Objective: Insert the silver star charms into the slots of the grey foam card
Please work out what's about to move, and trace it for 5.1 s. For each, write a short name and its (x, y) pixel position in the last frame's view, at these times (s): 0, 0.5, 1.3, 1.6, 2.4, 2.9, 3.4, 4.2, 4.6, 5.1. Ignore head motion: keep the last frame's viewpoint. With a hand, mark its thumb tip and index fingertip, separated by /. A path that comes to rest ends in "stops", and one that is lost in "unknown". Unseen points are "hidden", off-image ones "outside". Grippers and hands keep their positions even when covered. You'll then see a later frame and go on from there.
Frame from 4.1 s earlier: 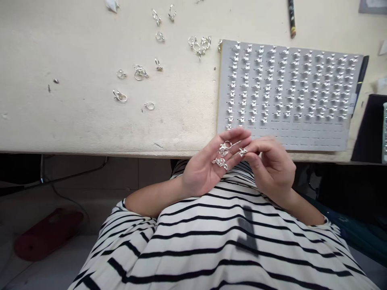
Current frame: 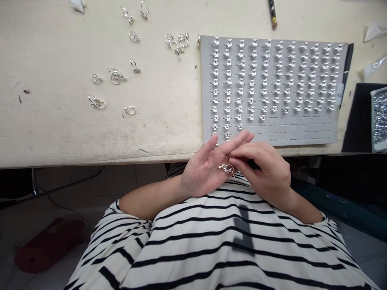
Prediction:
silver star ring: (230, 157) (253, 128) (239, 135) stops
silver star ring: hidden hidden hidden hidden (231, 165) (243, 145) (240, 143) stops
silver star ring: hidden hidden hidden hidden hidden hidden hidden (231, 168) (251, 169) (252, 154)
small bunch of silver rings: (227, 168) (223, 173) (222, 173) (221, 171) (225, 174) (222, 179) (222, 177) (227, 179) (221, 169) (226, 174)
left hand: (217, 132)/(255, 134) (233, 152)/(251, 153) (235, 153)/(247, 162) (228, 147)/(246, 157) (220, 134)/(255, 141) (237, 160)/(250, 166) (235, 157)/(249, 165) (226, 139)/(258, 149) (251, 169)/(248, 171) (245, 155)/(247, 167)
right hand: (232, 158)/(231, 158) (260, 131)/(255, 128) (247, 137)/(237, 137) (258, 138)/(245, 134) (237, 169)/(233, 168) (248, 146)/(243, 143) (244, 144)/(239, 141) (235, 171)/(231, 168) (249, 173)/(253, 176) (254, 159)/(256, 151)

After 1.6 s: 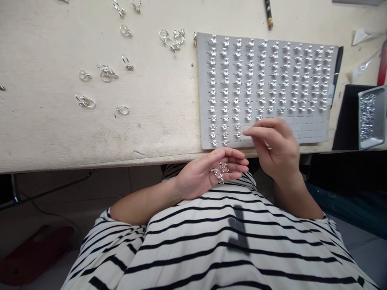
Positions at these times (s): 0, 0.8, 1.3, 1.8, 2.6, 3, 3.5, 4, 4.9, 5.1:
silver star ring: hidden (230, 166) (241, 145) (238, 143) stops
silver star ring: hidden hidden hidden hidden (230, 168) (249, 169) (250, 154) (248, 126) stops
small bunch of silver rings: (220, 172) (224, 175) (220, 179) (221, 177) (226, 179) (220, 170) (224, 175) (223, 176) (229, 173) (229, 173)
left hand: (227, 147)/(245, 158) (219, 135)/(253, 142) (235, 161)/(247, 166) (234, 157)/(247, 165) (225, 140)/(256, 149) (250, 170)/(246, 171) (243, 156)/(245, 167) (243, 158)/(244, 170) (233, 141)/(259, 149) (238, 148)/(256, 150)
right hand: (255, 138)/(243, 134) (235, 169)/(232, 169) (246, 146)/(240, 143) (242, 144)/(237, 141) (233, 171)/(230, 168) (247, 173)/(251, 176) (252, 158)/(254, 151) (248, 131)/(248, 126) (235, 169)/(236, 171) (245, 164)/(244, 169)

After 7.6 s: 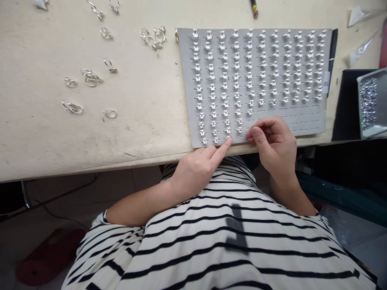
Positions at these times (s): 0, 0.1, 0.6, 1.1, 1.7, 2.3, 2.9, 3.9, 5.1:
silver star ring: hidden hidden hidden (234, 158) (252, 142) (250, 120) stops
silver star ring: hidden hidden hidden (224, 165) (225, 165) (225, 165) hidden (244, 169) (240, 138)
left hand: (211, 154)/(230, 141) (211, 155)/(231, 141) (234, 160)/(247, 158) (213, 133)/(251, 128) (228, 152)/(250, 138) (245, 161)/(246, 166) (233, 177)/(245, 142) (241, 173)/(242, 173) (131, 124)/(41, 71)
right hand: (254, 129)/(252, 131) (256, 129)/(252, 130) (248, 129)/(241, 120) (242, 165)/(241, 155) (252, 148)/(255, 139) (250, 119)/(252, 117) (237, 173)/(229, 168) (242, 174)/(244, 168) (248, 145)/(250, 138)

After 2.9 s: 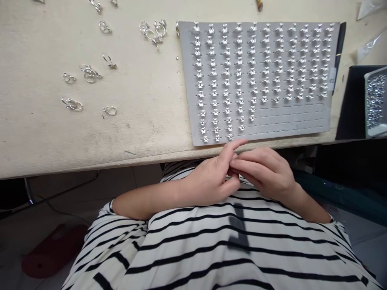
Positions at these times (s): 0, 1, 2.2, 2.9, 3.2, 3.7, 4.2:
silver star ring: hidden (245, 168) (243, 136) stops
large bunch of silver rings: (153, 31) (153, 31) (153, 31) (153, 31) (146, 30) (164, 23) (145, 21)
left hand: (235, 176)/(248, 140) (243, 172)/(245, 172) (132, 121)/(41, 66) (130, 81)/(104, 71) (162, 56)/(140, 17) (183, 50)/(183, 27) (159, 44)/(163, 41)
right hand: (239, 171)/(231, 167) (244, 173)/(246, 167) (251, 144)/(253, 137) (251, 147)/(249, 144) (251, 146)/(250, 144) (253, 147)/(253, 146) (255, 146)/(256, 147)

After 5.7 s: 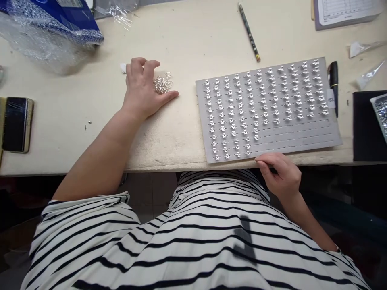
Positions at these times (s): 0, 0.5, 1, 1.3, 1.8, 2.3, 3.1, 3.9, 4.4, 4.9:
silver star ring: hidden hidden hidden hidden (295, 145) (283, 139) (272, 138) (264, 130) stops
large bunch of silver rings: (162, 82) (163, 97) (165, 120) (240, 167) (266, 170) (263, 176) stops
left hand: (178, 91)/(166, 67) (177, 78)/(176, 84) (164, 89)/(166, 111) (247, 146)/(244, 160) (275, 156)/(277, 163) (278, 166)/(280, 173) (273, 162)/(282, 175) stops
right hand: (258, 163)/(255, 162) (258, 163)/(255, 163) (254, 173)/(253, 167) (236, 191)/(234, 182) (296, 150)/(293, 143) (283, 142)/(285, 136) (274, 142)/(283, 142) (266, 130)/(265, 131) (267, 127)/(266, 129) (266, 132)/(267, 133)

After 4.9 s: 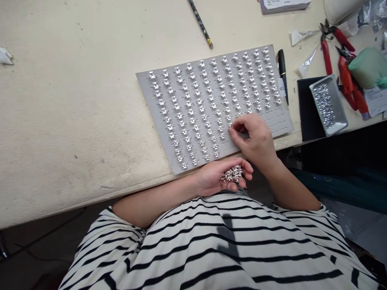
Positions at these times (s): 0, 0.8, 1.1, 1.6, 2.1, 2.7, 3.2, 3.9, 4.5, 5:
silver star ring: hidden (242, 170) (251, 163) (251, 168) (248, 123) (246, 121) (244, 123) (245, 121) (242, 123) (241, 121)
large bunch of silver rings: (233, 174) (232, 173) (235, 170) (235, 166) (234, 172) (233, 172) (233, 172) (233, 172) stops
left hand: (240, 157)/(250, 172) (242, 156)/(250, 164) (256, 166)/(251, 164) (257, 165)/(245, 170) (242, 153)/(251, 163) (243, 154)/(249, 165) (244, 153)/(249, 166) (245, 153)/(250, 166) (238, 151)/(251, 164) (232, 149)/(249, 159)
right hand: (230, 128)/(232, 129) (238, 174)/(245, 172) (254, 156)/(256, 159) (255, 170)/(246, 164) (251, 127)/(247, 122) (249, 123)/(246, 123) (244, 126)/(247, 126) (246, 128)/(244, 121) (245, 125)/(242, 122) (238, 166)/(234, 160)

